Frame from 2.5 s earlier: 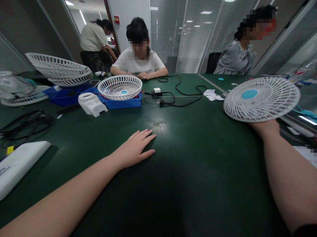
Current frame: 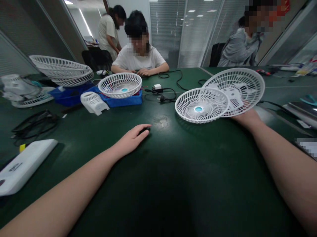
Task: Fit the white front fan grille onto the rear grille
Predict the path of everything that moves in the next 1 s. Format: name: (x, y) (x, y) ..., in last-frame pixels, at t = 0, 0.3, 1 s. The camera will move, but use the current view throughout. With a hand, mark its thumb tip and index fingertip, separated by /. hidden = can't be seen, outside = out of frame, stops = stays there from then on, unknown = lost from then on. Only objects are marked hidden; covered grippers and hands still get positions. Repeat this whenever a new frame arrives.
white front fan grille with blue center cap: hidden (178, 123) (176, 178)
white rear fan grille with motor mount: hidden (208, 98) (180, 117)
left hand: (149, 132)/(152, 127) (137, 119)/(139, 116) (151, 141)/(156, 133)

